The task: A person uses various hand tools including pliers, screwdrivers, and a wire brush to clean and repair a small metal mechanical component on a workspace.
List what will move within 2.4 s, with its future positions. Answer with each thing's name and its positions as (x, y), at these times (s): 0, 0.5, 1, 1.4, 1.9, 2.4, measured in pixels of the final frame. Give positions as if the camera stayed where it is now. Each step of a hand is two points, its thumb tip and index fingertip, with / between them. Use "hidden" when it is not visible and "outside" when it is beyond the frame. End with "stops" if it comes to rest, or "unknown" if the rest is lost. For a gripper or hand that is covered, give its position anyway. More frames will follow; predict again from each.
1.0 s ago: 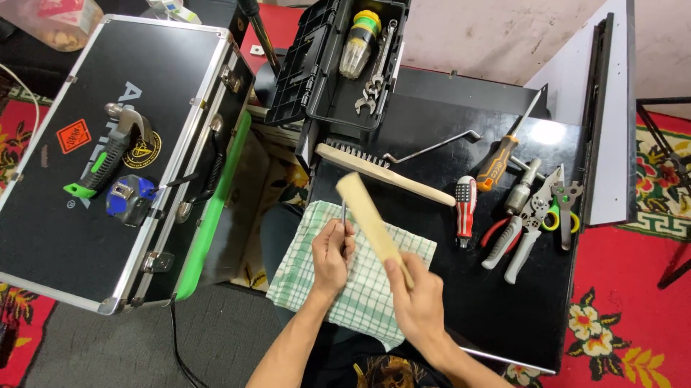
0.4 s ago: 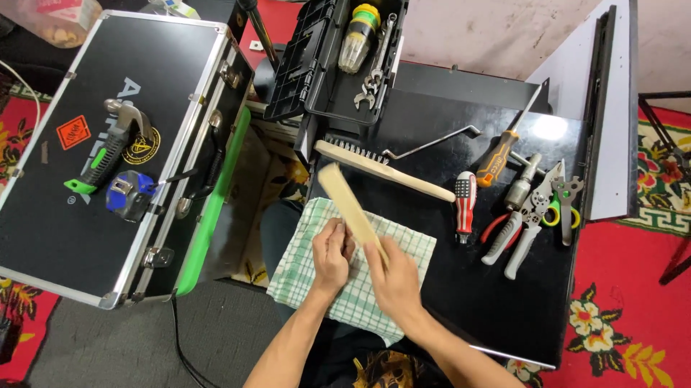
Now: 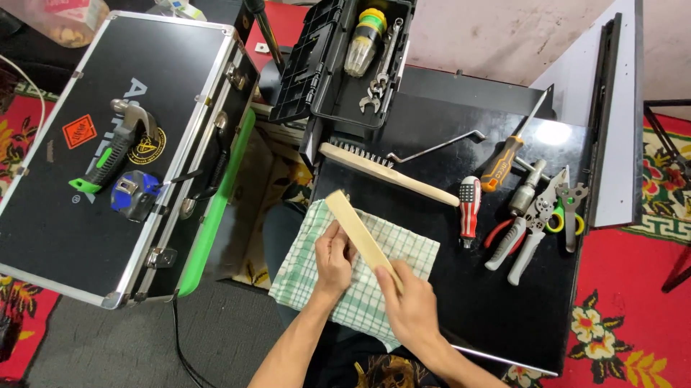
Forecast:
light wooden wire brush: (363, 239) (358, 216) (394, 226) (367, 233) (363, 210) (364, 178)
small metal wrench: (348, 244) (352, 238) (345, 215) (349, 231) (349, 218) (350, 215)
left hand: (343, 226)/(354, 245) (344, 228)/(352, 248) (343, 224)/(355, 226) (345, 226)/(358, 221) (345, 222)/(359, 226) (345, 222)/(361, 228)
right hand: (380, 270)/(381, 282) (371, 249)/(377, 269) (406, 260)/(399, 275) (382, 263)/(378, 273) (379, 239)/(378, 242) (377, 215)/(374, 220)

